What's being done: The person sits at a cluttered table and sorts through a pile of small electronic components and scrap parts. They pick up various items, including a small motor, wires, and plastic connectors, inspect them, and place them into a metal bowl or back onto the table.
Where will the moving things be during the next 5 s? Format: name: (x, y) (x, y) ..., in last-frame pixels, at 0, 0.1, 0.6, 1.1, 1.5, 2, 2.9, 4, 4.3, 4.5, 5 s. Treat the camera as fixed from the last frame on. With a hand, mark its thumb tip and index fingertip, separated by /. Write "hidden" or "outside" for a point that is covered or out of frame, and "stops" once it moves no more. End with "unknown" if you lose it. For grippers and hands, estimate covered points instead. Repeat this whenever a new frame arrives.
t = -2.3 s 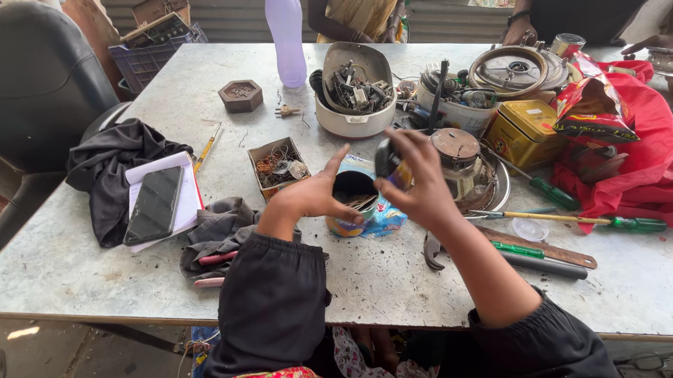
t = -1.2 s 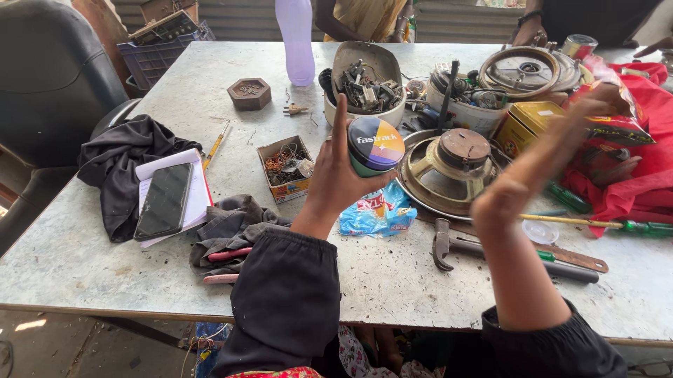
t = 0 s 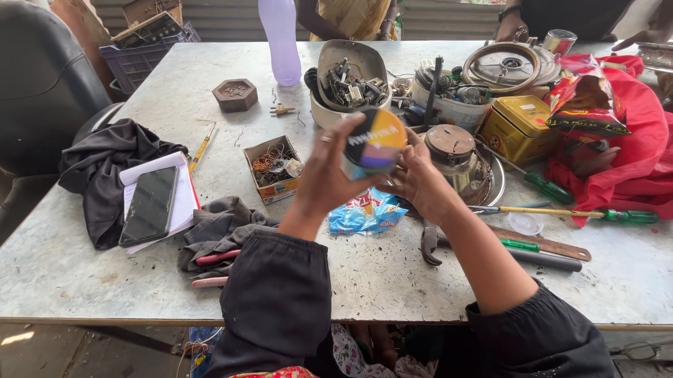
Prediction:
round green printed tin: (369, 155) (341, 133) (209, 148) (218, 149) stops
multicoloured Fastrack tin lid: (375, 135) (343, 115) (198, 133) (211, 129) stops
left hand: (387, 181)/(358, 119) (361, 153)/(322, 101) (221, 145)/(187, 130) (310, 122)/(286, 102) (359, 184)/(354, 164) (330, 166)/(320, 154) (334, 165)/(327, 152) (334, 168)/(328, 154) stops
right hand: (409, 144)/(408, 129) (414, 141)/(412, 127) (424, 132)/(421, 120) (438, 120)/(436, 110) (439, 130)/(440, 127) (472, 127)/(471, 121) (467, 131)/(469, 128) (440, 149)/(451, 147) (450, 148)/(456, 146) (447, 153)/(460, 144) (454, 159)/(460, 150)

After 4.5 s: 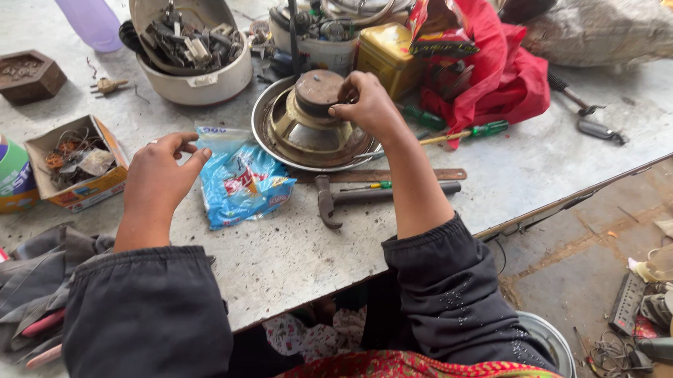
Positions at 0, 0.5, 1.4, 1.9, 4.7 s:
left hand: (207, 153)/(194, 139) (207, 158)/(194, 141) (207, 156)/(194, 140) (200, 167)/(185, 150) (219, 120)/(212, 108)
right hand: (332, 112)/(343, 98) (340, 118)/(343, 106) (373, 85)/(373, 79) (354, 123)/(354, 119) (524, 272)/(522, 262)

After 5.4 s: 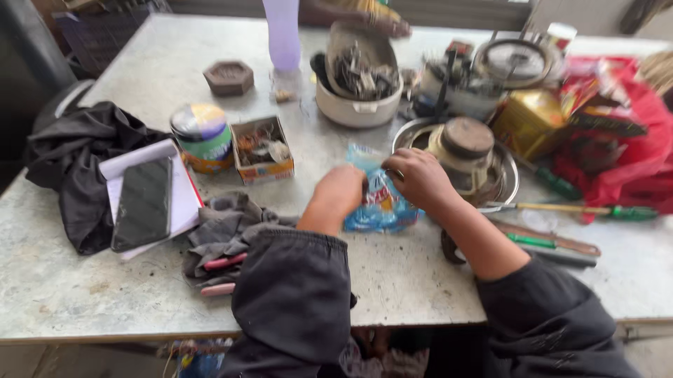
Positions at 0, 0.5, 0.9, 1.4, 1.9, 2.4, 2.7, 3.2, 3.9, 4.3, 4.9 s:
left hand: (359, 191)/(365, 182) (371, 165)/(367, 155) (356, 151)/(347, 134) (319, 175)/(297, 159) (397, 168)/(399, 160) (280, 147)/(274, 143) (288, 142)/(273, 131) (322, 150)/(308, 134) (331, 149)/(318, 134) (334, 152)/(321, 137) (343, 154)/(331, 138)
right hand: (389, 173)/(385, 166) (402, 173)/(398, 159) (437, 152)/(436, 144) (461, 157)/(464, 151) (406, 170)/(406, 162) (420, 166)/(416, 152) (507, 153)/(504, 146) (503, 160)/(501, 155) (501, 138)/(499, 134) (520, 127)/(529, 117) (509, 122)/(512, 114)

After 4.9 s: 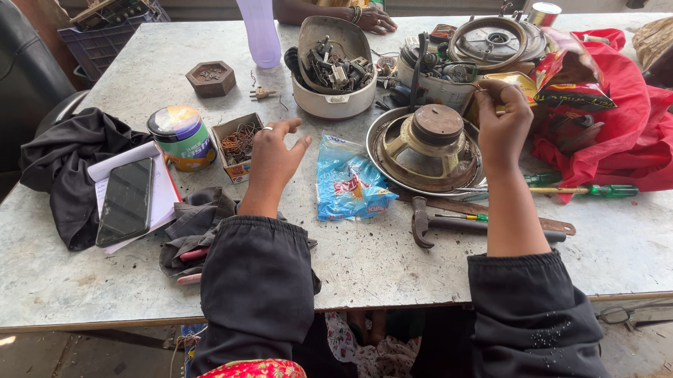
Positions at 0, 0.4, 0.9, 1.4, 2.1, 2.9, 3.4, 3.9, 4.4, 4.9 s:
thin bent piece of wire: hidden hidden hidden (356, 118) (365, 133) (400, 141) (405, 150) (387, 153) (394, 154) (372, 150)
left hand: (310, 139)/(299, 124) (340, 145)/(331, 121) (292, 100)/(298, 88) (318, 122)/(327, 111) (359, 135)/(368, 129) (415, 195)/(392, 139) (410, 187)/(403, 147) (388, 161)/(378, 142) (386, 163)/(385, 150) (349, 135)/(352, 141)
right hand: (475, 97)/(478, 88) (443, 112)/(442, 102) (401, 120)/(397, 108) (382, 139)/(382, 117) (380, 142)/(363, 131) (413, 120)/(399, 132) (432, 115)/(403, 123) (409, 123)/(390, 149) (415, 119)/(388, 143) (404, 127)/(379, 123)

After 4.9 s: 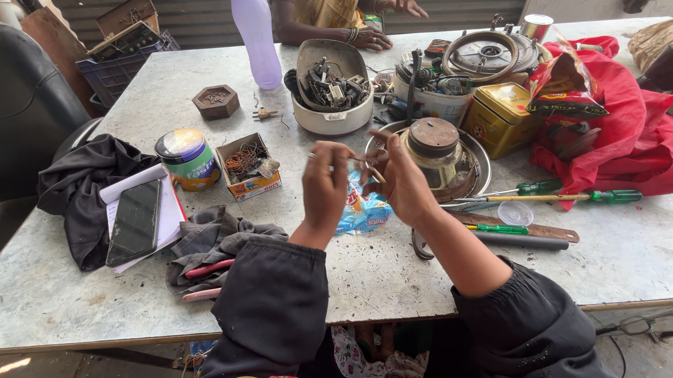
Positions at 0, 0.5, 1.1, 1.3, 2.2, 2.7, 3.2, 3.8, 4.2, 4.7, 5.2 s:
small cardboard box of copper wire scraps: (248, 167) (248, 167) (248, 167) (248, 167) (248, 167) (248, 167) (271, 153) (262, 154) stops
blue plastic packet: (362, 205) (362, 205) (362, 205) (362, 205) (362, 205) (362, 205) (362, 205) (362, 205) (362, 205) (363, 189) (354, 199)
thin bent piece of wire: (366, 163) (376, 140) (363, 146) (364, 150) (359, 142) hidden hidden hidden hidden hidden hidden
left hand: (342, 150)/(347, 155) (363, 150)/(369, 141) (366, 160)/(367, 149) (369, 163)/(371, 151) (357, 150)/(364, 144) (255, 135)/(237, 133) (284, 159)/(245, 140) (339, 180)/(332, 160) (334, 187)/(332, 166) (379, 207)/(370, 172) (349, 210)/(351, 198)
right hand: (395, 140)/(372, 137) (373, 151)/(377, 136) (362, 172)/(381, 118) (365, 173)/(377, 124) (359, 176)/(368, 149) (362, 171)/(367, 136) (425, 131)/(428, 118) (477, 154)/(484, 143) (492, 152)/(497, 144) (511, 130)/(508, 126) (378, 188)/(366, 173)

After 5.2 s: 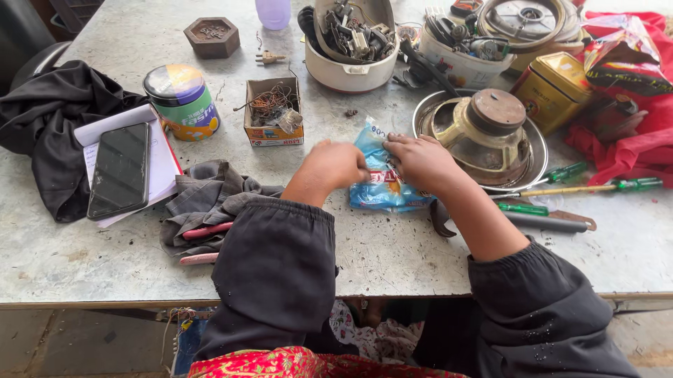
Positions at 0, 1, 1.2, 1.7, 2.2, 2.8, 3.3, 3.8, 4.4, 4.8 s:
blue plastic packet: (385, 173) (389, 178) (392, 179) (437, 192) stops
grey metal tray of electrical parts: (353, 28) (353, 28) (353, 28) (353, 28) (362, 28) (370, 28) (371, 124) (381, 189) stops
left hand: (366, 182)/(367, 168) (380, 130)/(380, 113) (355, 126)/(341, 101) (330, 77)/(327, 53) (331, 70)/(321, 57) (350, 46)/(333, 42) (330, 153)/(320, 149) (331, 198)/(330, 184) (388, 149)/(389, 134) (389, 137)/(388, 131)
right hand: (399, 160)/(386, 141) (384, 141)/(387, 120) (387, 158)/(384, 145) (393, 174)/(382, 165) (393, 176)/(386, 165) (400, 169)/(388, 160) (438, 128)/(437, 119) (413, 147)/(410, 134) (401, 146)/(399, 132) (405, 142)/(405, 136)

